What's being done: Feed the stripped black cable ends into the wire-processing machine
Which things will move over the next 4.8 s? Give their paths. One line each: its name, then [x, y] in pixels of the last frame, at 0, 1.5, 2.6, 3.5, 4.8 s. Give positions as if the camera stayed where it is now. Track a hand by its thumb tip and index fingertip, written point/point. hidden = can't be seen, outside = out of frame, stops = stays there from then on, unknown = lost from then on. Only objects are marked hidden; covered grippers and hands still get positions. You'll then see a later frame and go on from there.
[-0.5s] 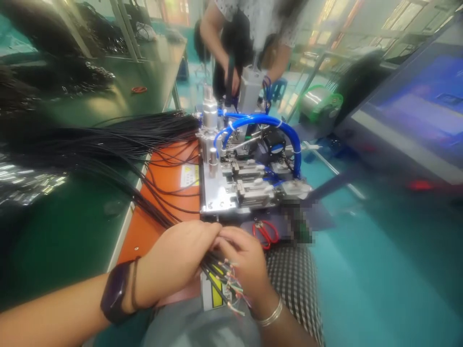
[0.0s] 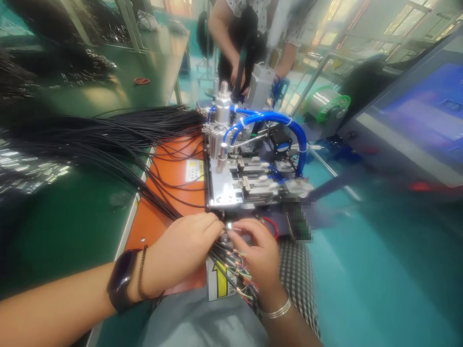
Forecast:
left hand: [213, 234]/[220, 235] [211, 232]/[219, 234] [209, 237]/[227, 229] [210, 238]/[231, 227] [200, 244]/[209, 243]
right hand: [231, 232]/[231, 228] [232, 229]/[226, 231] [235, 227]/[234, 231] [234, 222]/[232, 224] [253, 223]/[252, 211]

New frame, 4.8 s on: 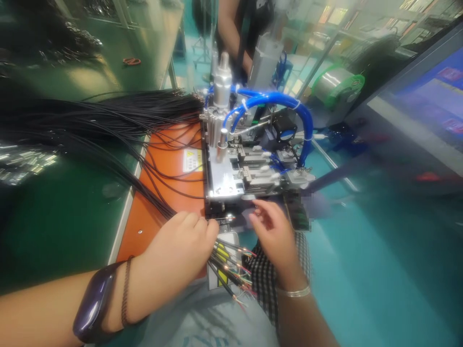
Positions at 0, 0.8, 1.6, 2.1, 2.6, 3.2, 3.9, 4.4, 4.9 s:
bundle of black cables with stripped ends: [148, 195] [154, 191] [153, 194] [155, 194] [155, 194] [155, 194] [154, 192] [158, 194] [160, 188]
left hand: [199, 236]/[208, 234] [209, 228]/[223, 223] [210, 231]/[224, 234] [208, 230]/[224, 234] [207, 230]/[222, 236] [209, 229]/[216, 238] [213, 232]/[235, 230] [212, 240]/[233, 229] [213, 223]/[227, 221]
right hand: [253, 214]/[252, 202] [301, 220]/[312, 213] [305, 215]/[309, 209] [302, 214]/[307, 208] unknown

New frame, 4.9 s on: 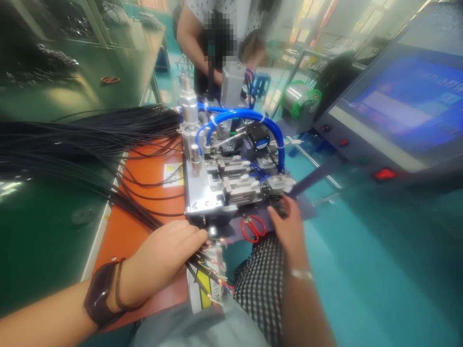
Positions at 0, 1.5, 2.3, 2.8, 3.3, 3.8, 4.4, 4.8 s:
left hand: [194, 240]/[208, 236] [188, 241]/[195, 244] [192, 243]/[213, 232] [191, 250]/[213, 230] [186, 251]/[211, 230] [186, 253]/[212, 230] [180, 255]/[192, 244] [172, 262]/[190, 246]
right hand: [269, 209]/[278, 197] [217, 237]/[210, 241] [219, 230]/[217, 237] [218, 229]/[217, 230] [219, 226]/[216, 230] [216, 227]/[214, 227] [216, 226]/[218, 230] [214, 265]/[197, 263]

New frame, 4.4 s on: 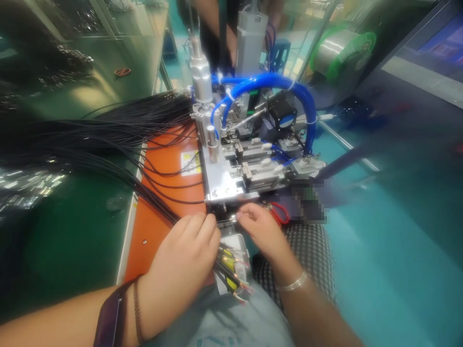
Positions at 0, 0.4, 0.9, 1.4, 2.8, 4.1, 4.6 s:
left hand: [202, 242]/[213, 232] [195, 248]/[211, 233] [199, 237]/[218, 224] [207, 244]/[230, 226] [198, 229]/[208, 237] [206, 228]/[219, 228] [211, 231]/[221, 225]
right hand: [236, 214]/[238, 218] [237, 253]/[220, 251] [232, 234]/[226, 230] [232, 232]/[229, 225] [238, 230]/[233, 233] [238, 219]/[237, 225] [238, 217]/[237, 217]

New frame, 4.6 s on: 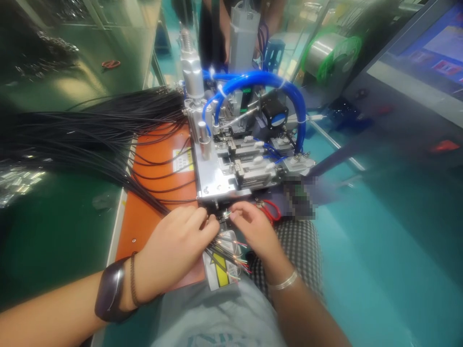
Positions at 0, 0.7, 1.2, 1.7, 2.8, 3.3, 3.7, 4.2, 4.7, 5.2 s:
left hand: [203, 228]/[213, 222] [207, 231]/[224, 218] [209, 230]/[216, 222] [202, 234]/[205, 238] [191, 231]/[202, 222] [198, 229]/[203, 234] [209, 227]/[213, 224] [209, 229]/[210, 229] [204, 229]/[206, 236] [203, 225]/[222, 213]
right hand: [230, 214]/[230, 215] [230, 212]/[226, 210] [230, 210]/[228, 211] [231, 213]/[230, 217] [283, 214]/[271, 203] [307, 207]/[303, 200] [253, 220]/[249, 208] [233, 223]/[230, 221] [225, 223]/[220, 227] [231, 218]/[232, 220]

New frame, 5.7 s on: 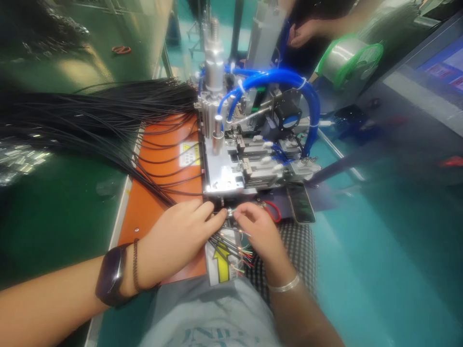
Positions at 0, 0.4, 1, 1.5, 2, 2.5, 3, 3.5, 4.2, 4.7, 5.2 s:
left hand: [205, 223]/[224, 214] [206, 226]/[224, 215] [204, 227]/[229, 214] [201, 234]/[228, 214] [201, 235]/[229, 214] [201, 231]/[229, 213] [203, 233]/[229, 213] [201, 233]/[229, 213] [200, 240]/[229, 214] [211, 228]/[225, 216] [206, 222]/[210, 224]
right hand: [235, 213]/[235, 217] [234, 213]/[236, 217] [236, 208]/[235, 211] [236, 209]/[235, 213] [235, 209]/[235, 214] [236, 209]/[234, 212] [236, 209]/[235, 213] [236, 209]/[234, 212] [235, 210]/[236, 214] [234, 210]/[231, 208] [233, 207]/[235, 212]

